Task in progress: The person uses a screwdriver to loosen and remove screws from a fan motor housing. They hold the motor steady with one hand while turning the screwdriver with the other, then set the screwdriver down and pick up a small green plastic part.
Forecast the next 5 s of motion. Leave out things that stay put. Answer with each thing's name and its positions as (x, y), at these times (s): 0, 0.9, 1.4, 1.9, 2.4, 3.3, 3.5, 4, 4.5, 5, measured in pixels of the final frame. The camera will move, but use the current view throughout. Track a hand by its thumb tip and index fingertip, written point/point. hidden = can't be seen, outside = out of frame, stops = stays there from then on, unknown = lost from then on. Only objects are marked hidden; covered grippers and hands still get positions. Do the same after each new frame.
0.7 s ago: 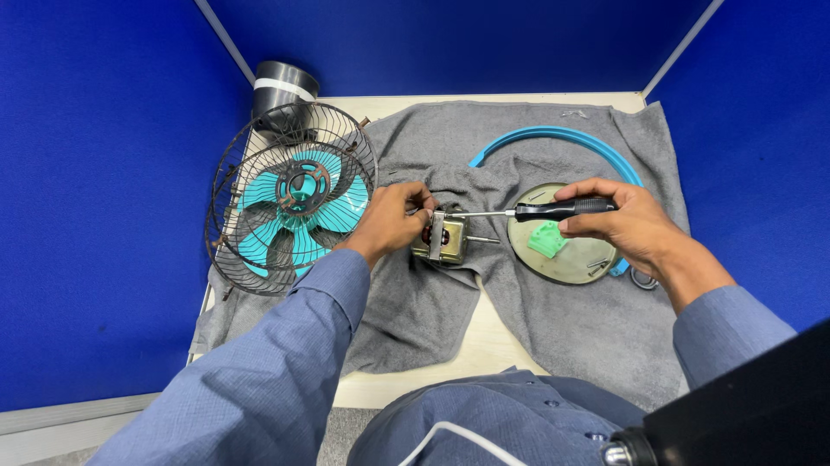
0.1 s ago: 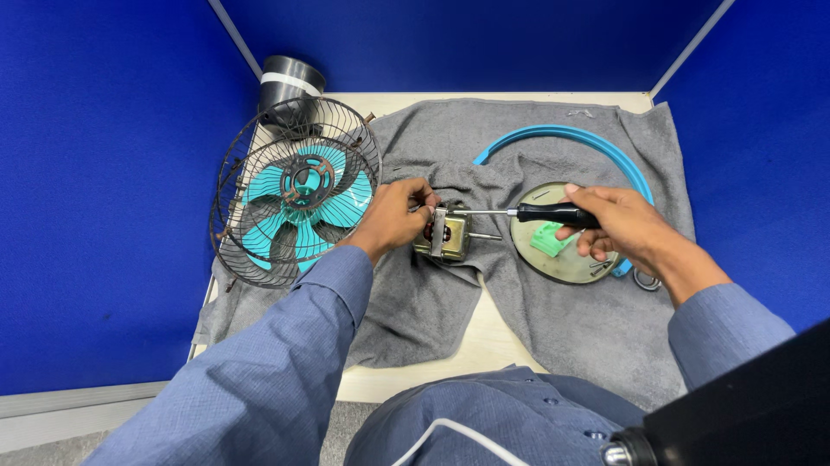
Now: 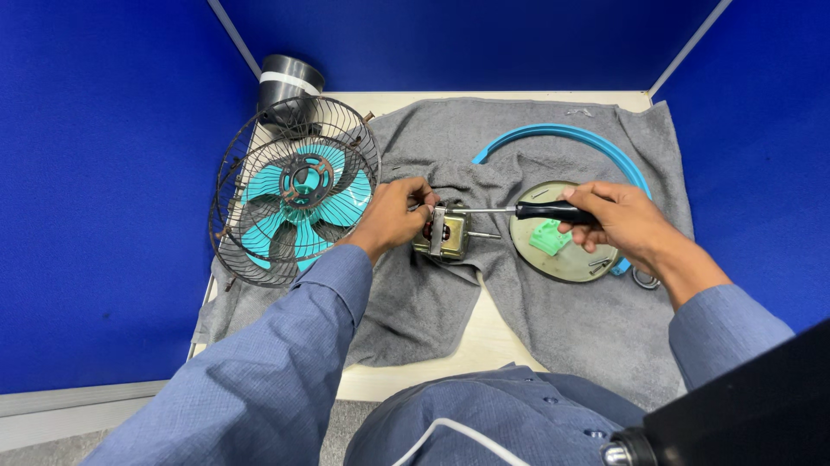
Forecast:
black-handled screwdriver: (530, 210) (528, 210) (528, 214) (529, 211) (528, 213) (528, 216) (526, 224) stops
right hand: (561, 193)/(552, 201) (559, 193)/(550, 202) (563, 216)/(561, 204) (573, 219)/(575, 203) (572, 229)/(570, 204) (566, 224)/(566, 211) (564, 230)/(561, 228) (564, 227)/(558, 220) (566, 212)/(556, 218) (568, 212)/(553, 220)

